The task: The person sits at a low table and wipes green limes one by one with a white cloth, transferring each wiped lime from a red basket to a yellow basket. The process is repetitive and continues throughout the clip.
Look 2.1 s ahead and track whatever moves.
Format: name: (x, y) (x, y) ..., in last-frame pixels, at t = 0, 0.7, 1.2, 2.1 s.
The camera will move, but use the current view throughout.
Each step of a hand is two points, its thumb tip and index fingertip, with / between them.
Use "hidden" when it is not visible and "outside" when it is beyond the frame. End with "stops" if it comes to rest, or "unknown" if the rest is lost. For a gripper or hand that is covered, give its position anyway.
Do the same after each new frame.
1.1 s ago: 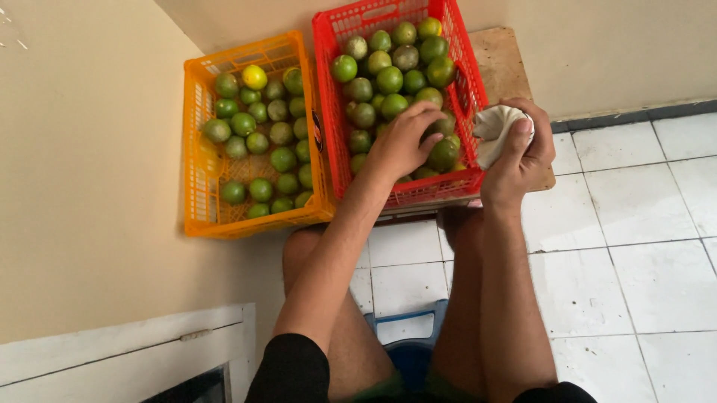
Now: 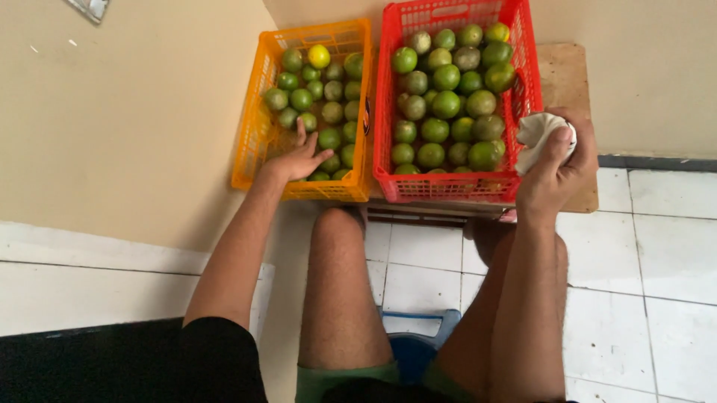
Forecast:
white cloth: (540, 139) (543, 136) (481, 153) (457, 166)
green lime: (300, 98) (337, 85) (441, 156) (424, 152)
left hand: (332, 149)/(315, 134) (350, 101)/(331, 77) (456, 183)/(443, 136) (433, 176)/(416, 129)
right hand: (570, 128)/(551, 114) (571, 126)/(556, 113) (480, 153)/(467, 121) (477, 131)/(442, 122)

